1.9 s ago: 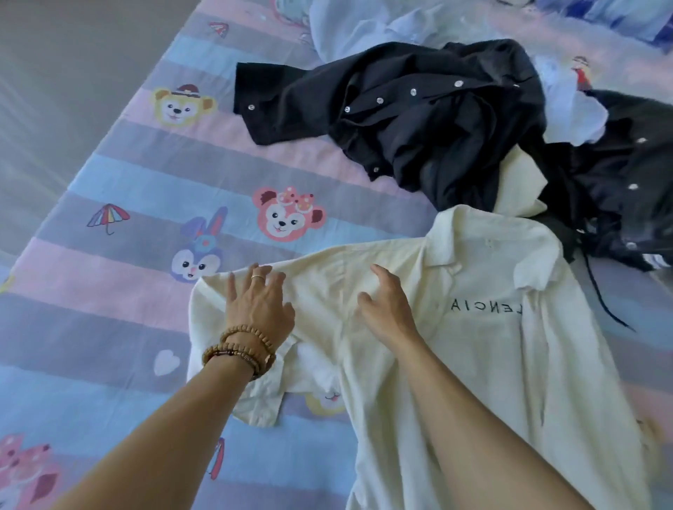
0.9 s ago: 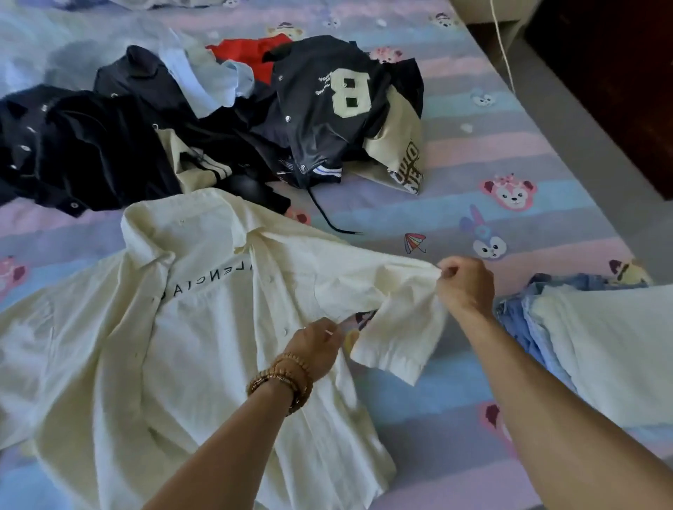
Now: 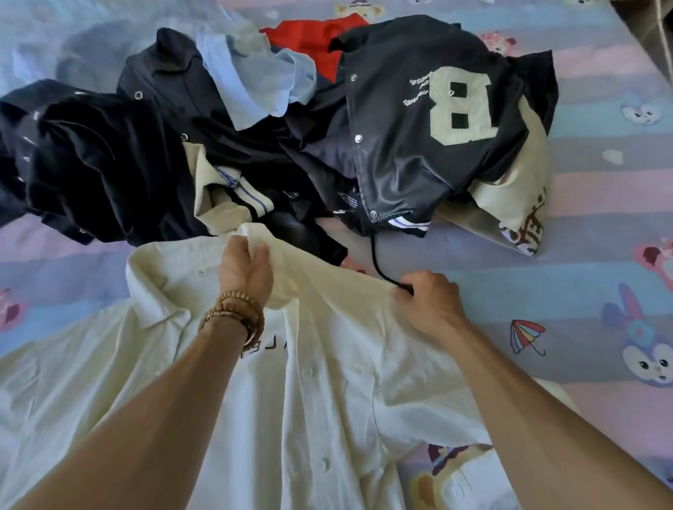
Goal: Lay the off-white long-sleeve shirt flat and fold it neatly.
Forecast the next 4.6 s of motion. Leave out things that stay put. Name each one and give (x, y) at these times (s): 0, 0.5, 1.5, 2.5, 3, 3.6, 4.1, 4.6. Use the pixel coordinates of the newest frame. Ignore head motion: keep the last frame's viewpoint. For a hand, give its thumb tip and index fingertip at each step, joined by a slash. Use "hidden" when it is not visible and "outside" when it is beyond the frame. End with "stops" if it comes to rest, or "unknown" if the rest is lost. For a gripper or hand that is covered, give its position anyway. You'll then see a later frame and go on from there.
off-white long-sleeve shirt: (263, 405) (225, 446) outside outside outside outside outside outside
left hand: (261, 241)/(258, 243) (291, 343)/(277, 345) outside outside outside outside outside outside
right hand: (395, 288)/(410, 300) (392, 357)/(389, 339) outside outside outside outside outside outside

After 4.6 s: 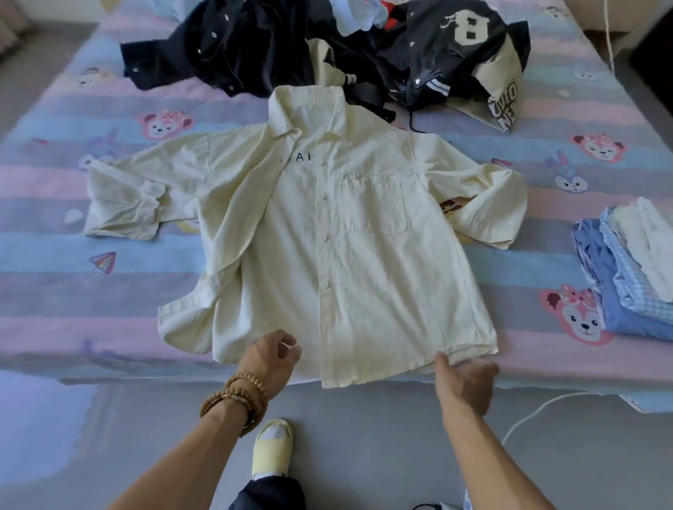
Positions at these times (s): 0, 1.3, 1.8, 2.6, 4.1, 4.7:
off-white long-sleeve shirt: (321, 237) (306, 234) (302, 240) (296, 253) (304, 197) (309, 196)
left hand: (296, 343)/(292, 342) (234, 302)/(220, 293) (162, 350)/(157, 324) (119, 393)/(132, 367) (294, 123)/(297, 124) (297, 143)/(299, 133)
right hand: (437, 356)/(458, 368) (314, 327)/(318, 332) (319, 353)/(321, 371) (279, 395)/(270, 428) (318, 130)/(320, 138) (301, 178)/(301, 180)

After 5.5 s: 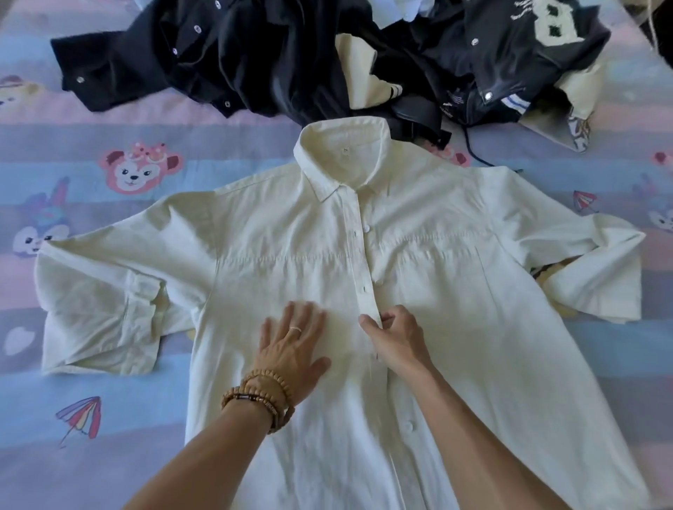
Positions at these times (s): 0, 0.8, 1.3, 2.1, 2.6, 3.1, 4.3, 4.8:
off-white long-sleeve shirt: (368, 331) (374, 350) (319, 296) (356, 328) (378, 316) (318, 322) (388, 315) (397, 310)
left hand: (328, 350)/(321, 300) (340, 433)/(343, 387) (93, 317)/(52, 323) (238, 327)/(211, 274) (225, 336)/(226, 281) (208, 343)/(202, 332) (420, 296)/(404, 259) (529, 328)/(504, 263)
right hand: (360, 317)/(373, 320) (401, 416)/(413, 391) (190, 314)/(197, 302) (392, 264)/(402, 242) (375, 269)/(380, 249) (221, 206)/(226, 200) (479, 285)/(464, 264) (619, 276)/(616, 273)

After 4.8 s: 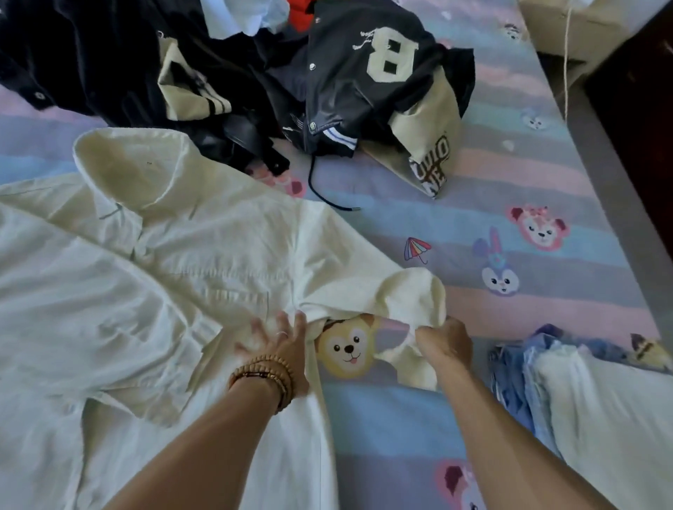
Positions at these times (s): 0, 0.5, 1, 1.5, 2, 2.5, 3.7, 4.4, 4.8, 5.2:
off-white long-sleeve shirt: (147, 352) (74, 364) (81, 375) (109, 356) (138, 357) (124, 361) (4, 416) (106, 402) (165, 382) (156, 361)
left hand: (304, 387)/(301, 309) (180, 249)/(225, 271) (76, 353)/(76, 336) (251, 361)/(246, 314) (316, 348)/(310, 320) (303, 331)/(250, 285) outside outside outside (63, 383)/outside
right hand: (418, 338)/(423, 333) (250, 254)/(251, 251) (212, 315)/(221, 271) (291, 216)/(284, 199) (290, 208)/(292, 207) (262, 248)/(265, 213) outside (27, 315)/(4, 323) (113, 319)/(78, 299) (67, 264)/(52, 232)

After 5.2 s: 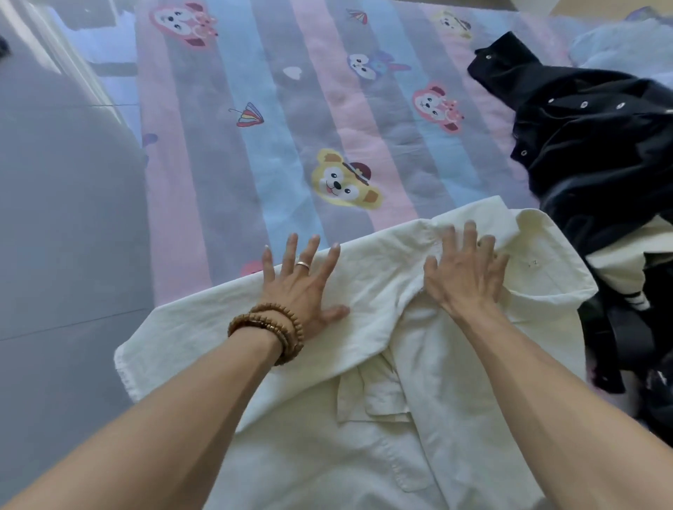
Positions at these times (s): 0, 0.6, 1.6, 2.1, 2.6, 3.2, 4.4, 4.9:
off-white long-sleeve shirt: (379, 363) (376, 334) (348, 393) (367, 413) (381, 370) (362, 350) (318, 350) (303, 361)
left hand: (347, 304)/(335, 240) (372, 311)/(330, 228) outside/(364, 474) outside (247, 435)/(246, 435) (270, 371)/(271, 344) (176, 344)/(188, 285) (116, 342)/(158, 293)
right hand: (433, 255)/(449, 230) (432, 215)/(447, 192) (433, 481)/(438, 429) outside/(488, 481) (508, 370)/(494, 371) (414, 310)/(412, 299) outside outside

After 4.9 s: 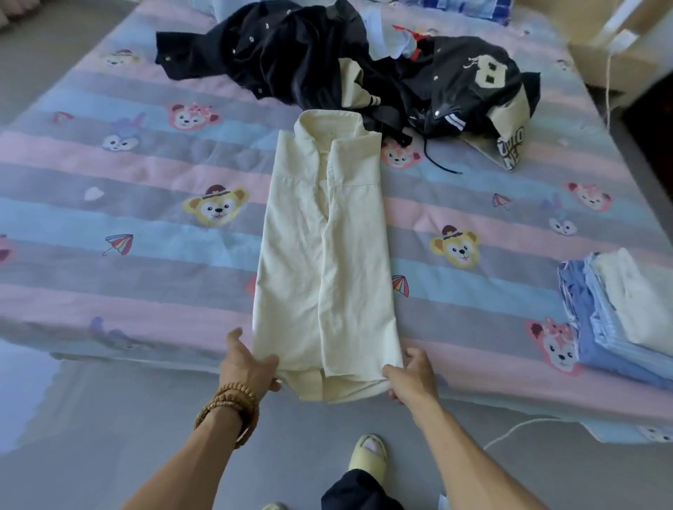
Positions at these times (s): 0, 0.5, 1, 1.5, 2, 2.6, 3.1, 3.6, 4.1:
off-white long-sleeve shirt: (328, 258) (330, 217) (330, 211) (325, 226) (325, 223) (325, 155) (325, 164) (328, 169) (513, 192)
left hand: (268, 358)/(248, 332) (279, 224)/(272, 234) (270, 231)/(269, 254) (258, 271)/(247, 263) (267, 264)/(288, 226) (278, 161)/(274, 177) (272, 187)/(264, 197) (285, 146)/(274, 173) (463, 161)/(461, 172)
right hand: (388, 370)/(397, 356) (388, 237)/(386, 244) (383, 229)/(386, 246) (399, 273)/(395, 273) (398, 261)/(367, 237) (374, 169)/(373, 178) (382, 196)/(386, 211) (359, 165)/(369, 186) (572, 205)/(576, 213)

